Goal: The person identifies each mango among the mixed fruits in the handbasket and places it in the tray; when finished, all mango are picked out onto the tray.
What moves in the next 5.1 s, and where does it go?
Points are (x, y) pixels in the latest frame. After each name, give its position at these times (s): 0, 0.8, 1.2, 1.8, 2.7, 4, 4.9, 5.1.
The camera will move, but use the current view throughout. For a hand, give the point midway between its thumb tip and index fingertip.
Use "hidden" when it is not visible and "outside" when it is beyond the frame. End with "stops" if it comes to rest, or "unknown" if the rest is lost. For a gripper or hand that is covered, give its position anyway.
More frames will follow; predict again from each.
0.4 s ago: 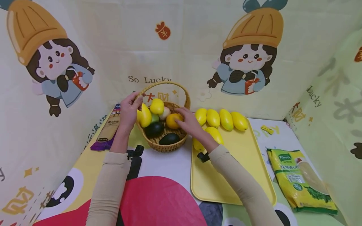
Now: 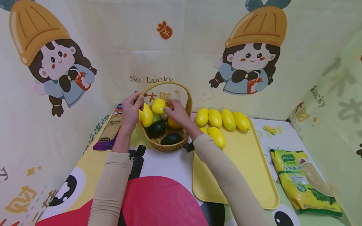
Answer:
yellow mango: (158, 107) (158, 106) (157, 109) (160, 113) (181, 116) (230, 130) (232, 138) (232, 138)
right hand: (164, 103) (156, 108) (158, 109) (161, 113) (182, 118) (233, 131) (234, 136) (236, 135)

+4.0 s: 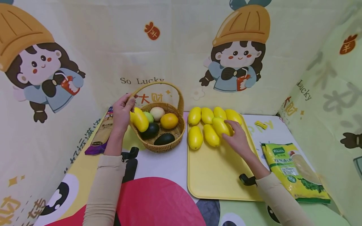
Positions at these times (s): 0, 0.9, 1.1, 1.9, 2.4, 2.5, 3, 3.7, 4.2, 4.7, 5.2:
yellow mango: (221, 127) (223, 135) stops
yellow mango: (139, 119) (139, 119) (139, 119) (139, 119) (139, 119) (139, 119) (139, 119) (139, 119) (137, 118) (141, 117) (149, 119)
right hand: (225, 128) (226, 134) (227, 132) (209, 128) (187, 126) (184, 125) (163, 124) (142, 119) (137, 116) (143, 117) (152, 120)

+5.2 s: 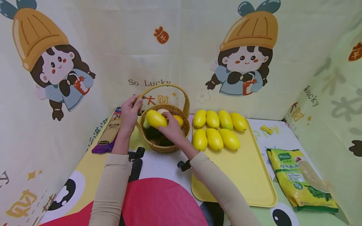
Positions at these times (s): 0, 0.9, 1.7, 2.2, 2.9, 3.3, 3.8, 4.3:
yellow mango: (157, 120) (175, 125) (211, 131) (231, 134) (255, 140) (259, 143) (258, 148) (256, 142)
right hand: (158, 120) (177, 126) (216, 132) (238, 135) (262, 140) (267, 141) (265, 140) (261, 136)

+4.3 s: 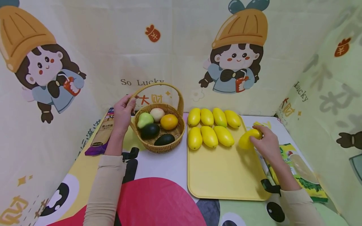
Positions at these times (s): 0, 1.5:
yellow mango: (249, 139) (236, 143)
right hand: (254, 133) (241, 138)

